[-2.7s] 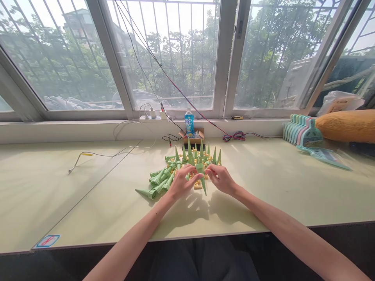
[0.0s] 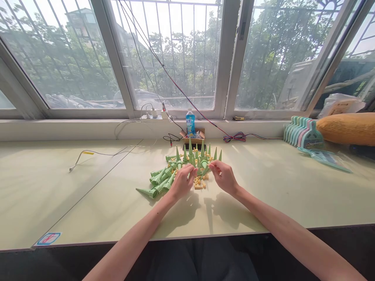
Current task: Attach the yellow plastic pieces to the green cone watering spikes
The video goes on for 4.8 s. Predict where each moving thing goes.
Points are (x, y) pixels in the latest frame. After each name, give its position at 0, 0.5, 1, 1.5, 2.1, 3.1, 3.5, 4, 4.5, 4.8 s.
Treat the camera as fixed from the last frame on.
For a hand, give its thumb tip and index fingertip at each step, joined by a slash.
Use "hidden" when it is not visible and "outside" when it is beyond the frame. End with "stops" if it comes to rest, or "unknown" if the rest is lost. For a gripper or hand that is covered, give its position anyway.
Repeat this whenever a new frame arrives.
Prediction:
green cone watering spike: (203, 165) (203, 172) (204, 174) (204, 175) (203, 170) (199, 173) (200, 174) (201, 170) (200, 166) (200, 171)
left hand: (197, 169)/(196, 178) (200, 169)/(201, 166) (201, 172)/(201, 166) (202, 175)/(202, 166) (195, 167)/(191, 184) (196, 166)/(201, 182) (199, 171)/(193, 184) (203, 178)/(206, 174) (199, 171)/(199, 162) (193, 165)/(196, 186)
right hand: (210, 165)/(210, 170) (208, 168)/(208, 173) (208, 169)/(209, 176) (209, 168)/(213, 177) (210, 167)/(210, 174) (207, 171)/(203, 174) (207, 171)/(207, 177) (208, 169)/(213, 179) (207, 167)/(212, 177) (207, 168)/(207, 175)

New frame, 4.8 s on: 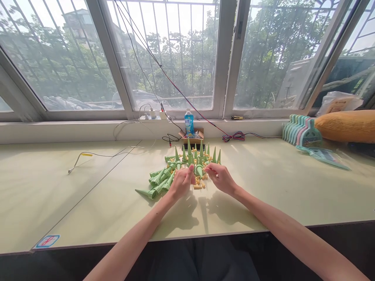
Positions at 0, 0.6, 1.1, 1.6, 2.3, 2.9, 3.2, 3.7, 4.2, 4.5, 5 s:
left hand: (192, 166)/(195, 186) (204, 176)/(195, 184) (198, 169)/(195, 180) (194, 165)/(196, 165) (197, 169)/(200, 165) (202, 175)/(198, 160) (204, 177)/(199, 160) (194, 165)/(196, 178) (199, 169)/(199, 183) (199, 170)/(193, 186) (204, 175)/(196, 180)
right hand: (206, 168)/(206, 175) (205, 170)/(207, 178) (208, 165)/(209, 174) (207, 168)/(205, 172) (206, 170)/(203, 173) (207, 168)/(210, 178) (207, 167)/(213, 178) (208, 166)/(208, 173) (206, 170)/(202, 170) (207, 170)/(204, 170) (207, 169)/(208, 175)

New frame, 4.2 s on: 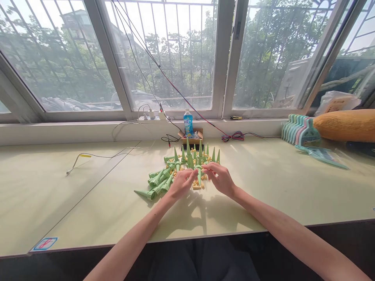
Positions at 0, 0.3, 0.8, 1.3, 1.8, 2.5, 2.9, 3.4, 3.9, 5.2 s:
green cone watering spike: (199, 173) (199, 173) (200, 175) (201, 176) (199, 172) (200, 172) (204, 166) (201, 168) (200, 172) (200, 175)
left hand: (198, 170)/(198, 183) (199, 171)/(192, 186) (203, 176)/(195, 181) (203, 179)/(202, 169) (202, 176)/(201, 172) (201, 176)/(201, 169) (198, 171)/(198, 166) (195, 168)/(198, 173) (199, 172)/(199, 176) (199, 171)/(195, 183)
right hand: (205, 170)/(201, 171) (206, 170)/(203, 171) (206, 169)/(207, 176) (207, 167)/(213, 178) (205, 167)/(211, 178) (205, 168)/(210, 178) (212, 163)/(213, 173) (209, 168)/(208, 174) (206, 170)/(206, 176) (206, 170)/(205, 176)

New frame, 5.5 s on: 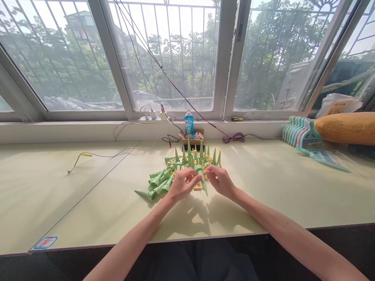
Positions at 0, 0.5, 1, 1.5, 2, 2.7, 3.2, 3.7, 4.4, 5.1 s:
green cone watering spike: (201, 176) (201, 175) (203, 165) (201, 176) (202, 173) (203, 166) (202, 175) (203, 177) (203, 167) (201, 177)
left hand: (203, 175)/(196, 182) (203, 179)/(201, 174) (194, 167)/(196, 177) (198, 171)/(196, 185) (204, 179)/(204, 177) (199, 171)/(199, 173) (202, 173)/(196, 186) (206, 179)/(198, 181) (194, 168)/(198, 182) (199, 172)/(195, 188)

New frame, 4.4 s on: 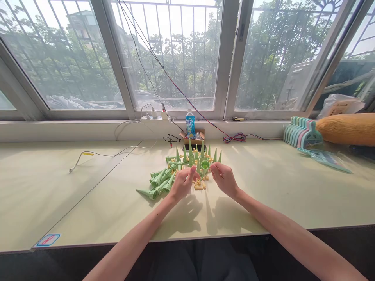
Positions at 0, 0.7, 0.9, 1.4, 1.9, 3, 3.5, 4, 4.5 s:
green cone watering spike: (204, 167) (202, 177) (202, 176) (201, 172) (202, 172) (203, 177) (203, 175) stops
left hand: (195, 167)/(199, 181) (200, 172)/(196, 187) (202, 174)/(195, 185) (206, 180)/(201, 183) (204, 178)/(206, 173) (205, 176)/(198, 182) (205, 177)/(198, 181) (202, 173)/(202, 163) (203, 173)/(203, 166)
right hand: (212, 166)/(212, 175) (208, 171)/(207, 178) (208, 171)/(211, 180) (207, 170)/(215, 180) (205, 168)/(211, 181) (208, 169)/(214, 180) (208, 167)/(211, 179) (207, 168)/(210, 179) (204, 170)/(207, 181)

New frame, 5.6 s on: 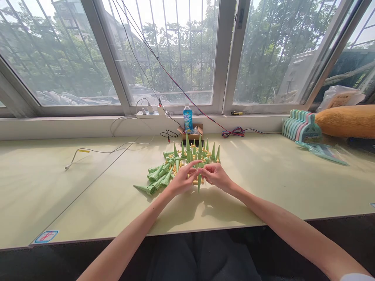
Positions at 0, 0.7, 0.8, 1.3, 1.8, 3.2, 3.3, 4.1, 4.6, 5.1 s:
green cone watering spike: (199, 174) (198, 172) (197, 172) (197, 177) (197, 178) (195, 179) (195, 178) (195, 180) (194, 174) (195, 174)
left hand: (201, 171)/(204, 163) (199, 172)/(199, 164) (200, 174)/(200, 166) (199, 174)/(198, 168) (199, 173)/(199, 169) (198, 171)/(198, 177) (198, 172)/(198, 177) (196, 171)/(196, 171) (194, 166)/(195, 167) (193, 165)/(193, 166)
right hand: (198, 169)/(207, 179) (207, 158)/(211, 169) (206, 162)/(211, 170) (205, 172)/(205, 173) (207, 171)/(206, 173) (199, 170)/(200, 172) (200, 169)/(200, 172) (203, 165)/(203, 168) stops

